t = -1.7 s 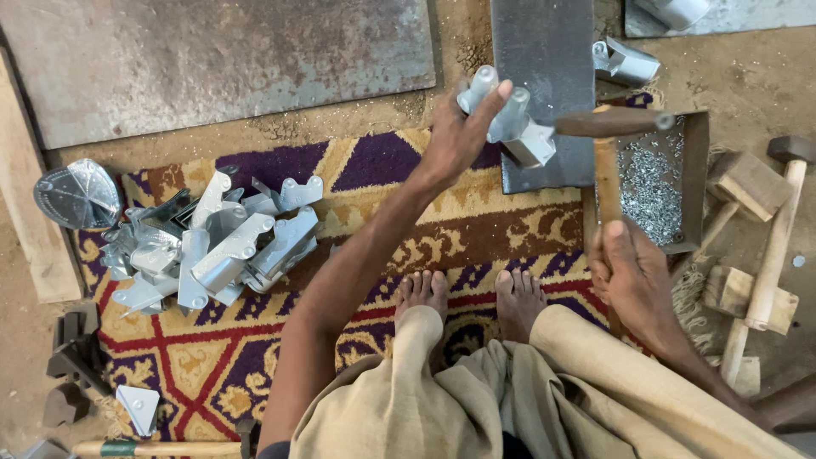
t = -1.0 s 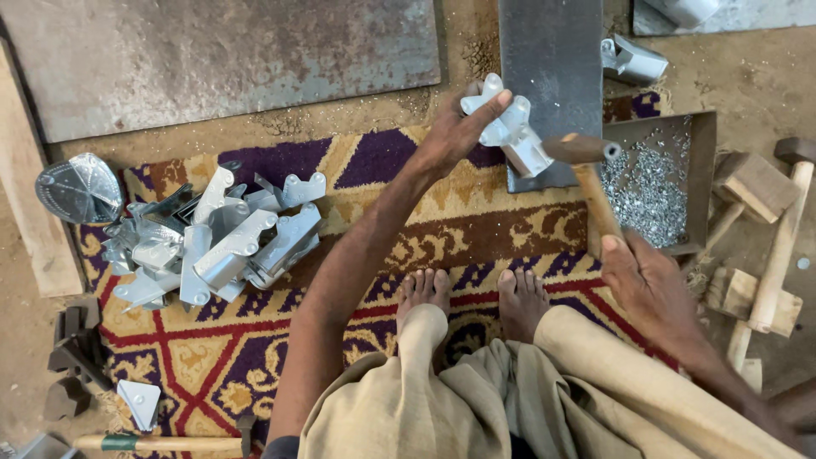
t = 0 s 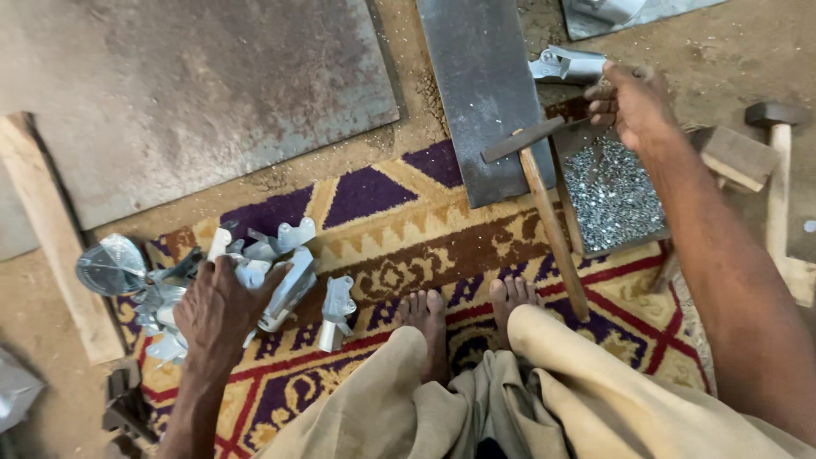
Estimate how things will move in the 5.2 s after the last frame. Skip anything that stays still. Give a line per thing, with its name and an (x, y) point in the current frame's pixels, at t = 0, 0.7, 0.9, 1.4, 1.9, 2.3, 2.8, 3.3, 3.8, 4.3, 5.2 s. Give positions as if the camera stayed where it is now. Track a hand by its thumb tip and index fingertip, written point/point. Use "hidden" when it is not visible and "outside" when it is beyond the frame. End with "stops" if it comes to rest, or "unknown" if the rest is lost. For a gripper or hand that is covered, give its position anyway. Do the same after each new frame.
silver sheet-metal spout with lugs: (252, 273) (338, 254) stops
silver sheet-metal spout with lugs: (569, 66) (456, 114) (407, 193) (418, 246) (421, 248) (440, 246) (433, 250) (440, 244) (465, 270) (477, 286) (498, 296)
left hand: (289, 274)/(235, 269) (388, 179)/(399, 147) (401, 185)/(385, 164) (446, 257)/(403, 231) (446, 259)/(402, 225) (458, 272)/(424, 233) (448, 264)/(423, 235) (428, 237)/(431, 208) (481, 279)/(468, 214) (493, 271)/(491, 247) (511, 278)/(506, 264)
right hand: (606, 68)/(600, 74) (644, 117)/(643, 119) (602, 186)/(614, 177) (638, 212)/(645, 203) (596, 194)/(636, 155) (496, 202)/(512, 156) (495, 202)/(511, 154) (501, 206)/(524, 166) (493, 236)/(490, 246) (519, 249)/(514, 271) (551, 259)/(536, 274)

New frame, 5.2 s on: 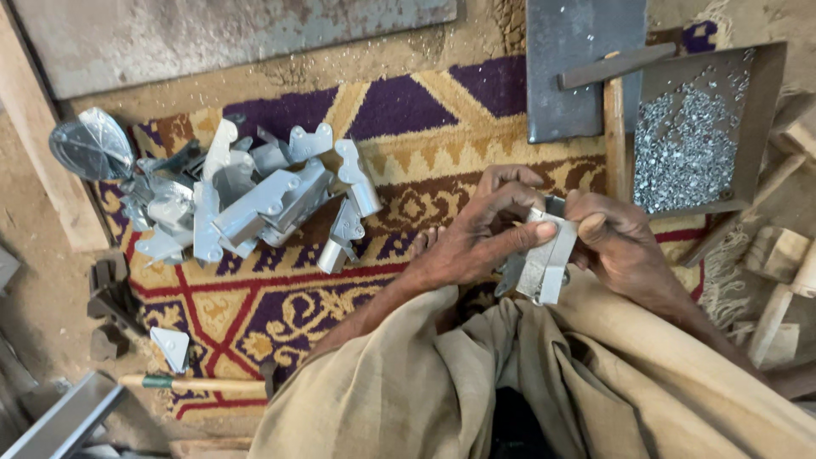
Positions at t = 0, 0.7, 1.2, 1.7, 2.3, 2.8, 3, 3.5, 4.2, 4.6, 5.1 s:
cross-peen hammer with wooden handle: (616, 147) (616, 147) (616, 147) (616, 147) (616, 147) (610, 140) (621, 151) (572, 260) (576, 226) (614, 224) (573, 230)
silver sheet-metal spout with lugs: (543, 255) (553, 244) (556, 234) (546, 221) (502, 168) (509, 156) (513, 154) (517, 145) stops
left hand: (544, 235)/(540, 219) (541, 252)/(527, 215) (546, 275)/(537, 216) (554, 242)/(540, 205) (513, 183)/(498, 153) (519, 172)/(505, 143) (522, 171)/(508, 146) (526, 163)/(514, 137) (530, 162)/(519, 127) stops
right hand: (594, 222)/(569, 234) (618, 134)/(554, 163) (667, 137)/(599, 162) (644, 128)/(588, 159) (613, 160)/(652, 147) (589, 176)/(620, 161) (607, 195)/(616, 210) (601, 215)/(591, 210) (607, 217)/(616, 222) (625, 206)/(646, 208) (594, 215)/(604, 230)

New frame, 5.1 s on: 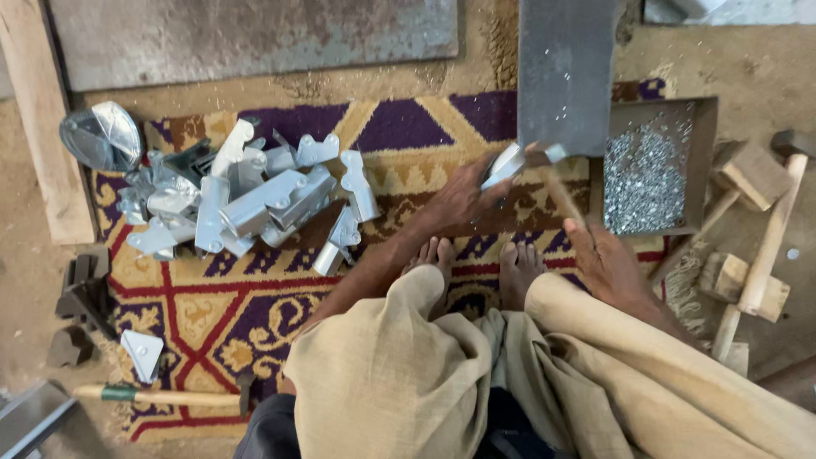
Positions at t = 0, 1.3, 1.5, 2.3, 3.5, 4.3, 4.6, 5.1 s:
cross-peen hammer with wooden handle: (566, 207) (757, 237) (570, 190) (581, 172) (585, 190) (590, 169) stops
silver sheet-metal spout with lugs: (502, 167) (505, 165) (507, 163) (505, 162) (501, 164) (477, 158) (482, 157) (485, 211)
left hand: (511, 183)/(504, 157) (511, 186)/(499, 159) (515, 182)/(504, 151) (511, 181)/(503, 148) (507, 188)/(496, 156) (504, 155)/(486, 144) (509, 156)/(491, 143) (492, 171)/(490, 180)
right hand: (571, 233)/(579, 249) (685, 241)/(645, 238) (578, 216)/(590, 210) (592, 209)/(590, 208) (588, 229)/(585, 253) (495, 194)/(501, 168) (510, 186)/(512, 164) (506, 199)/(512, 202)

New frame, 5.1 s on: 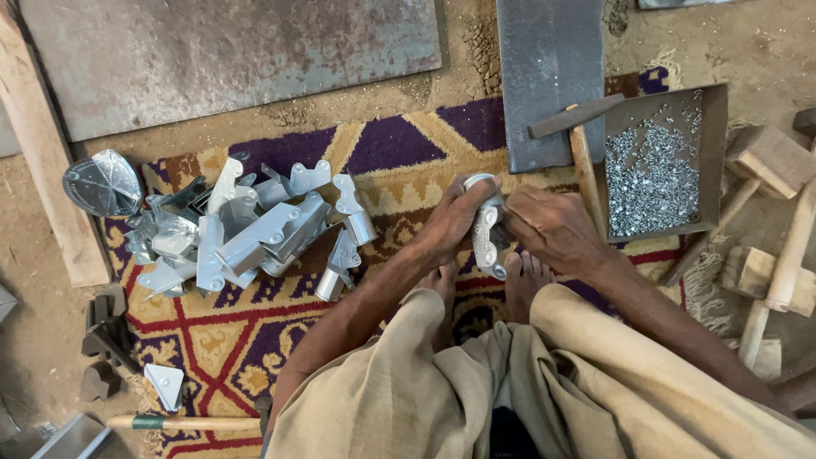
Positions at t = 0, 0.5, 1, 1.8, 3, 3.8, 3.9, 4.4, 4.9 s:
cross-peen hammer with wooden handle: (588, 185) (588, 185) (583, 186) (614, 163) (592, 155) (536, 120) (547, 129) (587, 168) (590, 183)
silver sheet-metal spout with lugs: (486, 223) (537, 179) (528, 89) (546, 88) (531, 91) (492, 108) (491, 110) (483, 123) (500, 158)
left hand: (489, 181)/(490, 188) (485, 160)/(493, 160) (566, 110)/(542, 81) (566, 107)/(551, 75) (545, 103)/(539, 65) (508, 123)/(498, 93) (507, 125)/(499, 101) (502, 138)/(495, 114) (511, 154)/(508, 131)
right hand: (505, 211)/(513, 212) (557, 192)/(537, 186) (603, 177)/(610, 187) (620, 205)/(611, 213) (610, 199)/(600, 221) (576, 175)/(577, 197) (578, 185)/(579, 201) (616, 189)/(600, 217) (632, 222)/(637, 219)

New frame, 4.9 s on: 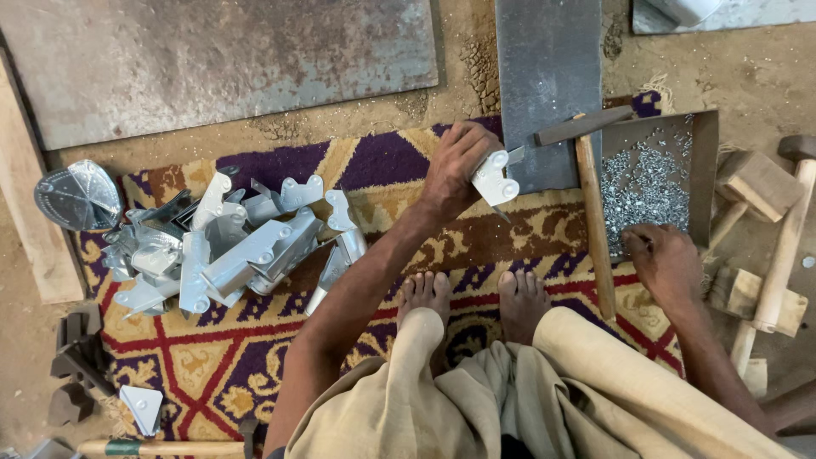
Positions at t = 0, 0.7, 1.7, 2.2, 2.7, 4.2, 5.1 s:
cross-peen hammer with wooden handle: (593, 204) (593, 204) (593, 204) (592, 206) (617, 193) (585, 194) (606, 192)
silver sheet-metal spout with lugs: (495, 176) (470, 151) (485, 144) (487, 147) (489, 145) (488, 145) (477, 122)
left hand: (506, 172)/(503, 150) (488, 162)/(487, 148) (503, 156)/(500, 146) (500, 161)/(497, 151) (498, 157)/(496, 148) (496, 161)/(496, 147) (499, 128)/(475, 89)
right hand: (623, 240)/(627, 236) (589, 184)/(591, 175) (527, 155)/(544, 110) (530, 164)/(547, 115) (611, 218)/(608, 240) (589, 220)/(597, 224) (610, 231)/(602, 256)

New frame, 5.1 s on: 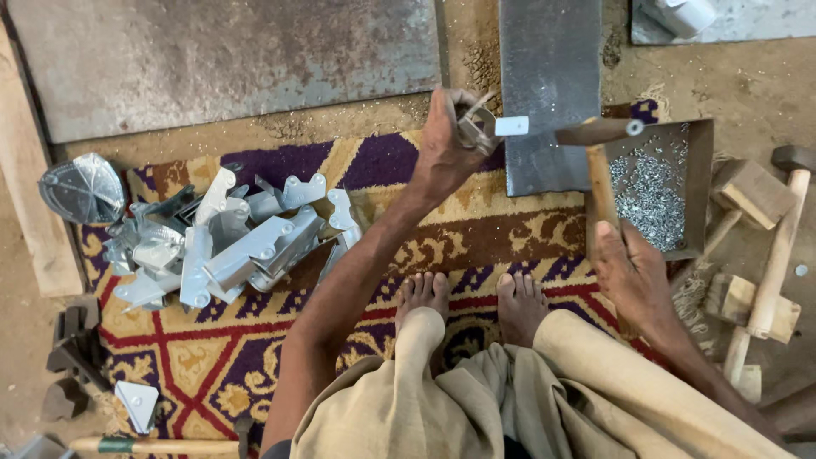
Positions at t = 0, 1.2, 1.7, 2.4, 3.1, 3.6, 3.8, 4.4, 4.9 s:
cross-peen hammer with wooden handle: (603, 194) (600, 190) (597, 197) (573, 214) stops
silver sheet-metal spout with lugs: (478, 125) (514, 123) (494, 133) (403, 209) (278, 227) (303, 242) stops
silver sheet-metal spout with lugs: (678, 14) (678, 14) (678, 14) (678, 14) outside (459, 113) (408, 178) (451, 206) (448, 201)
left hand: (500, 132)/(477, 93) (498, 88)/(503, 104) (486, 104)/(493, 112) (414, 143)/(423, 160) (295, 232)/(254, 196) (412, 134)/(423, 115) (413, 160)/(410, 163) (452, 226)/(419, 199) (442, 214)/(408, 176)
right hand: (607, 235)/(599, 259) (615, 237)/(612, 261) (609, 222)/(589, 255) (626, 184)/(614, 191) (655, 34)/(647, 37) (653, 131)/(640, 134) (603, 211)/(616, 201) (613, 232)/(617, 226) (638, 210)/(642, 210)

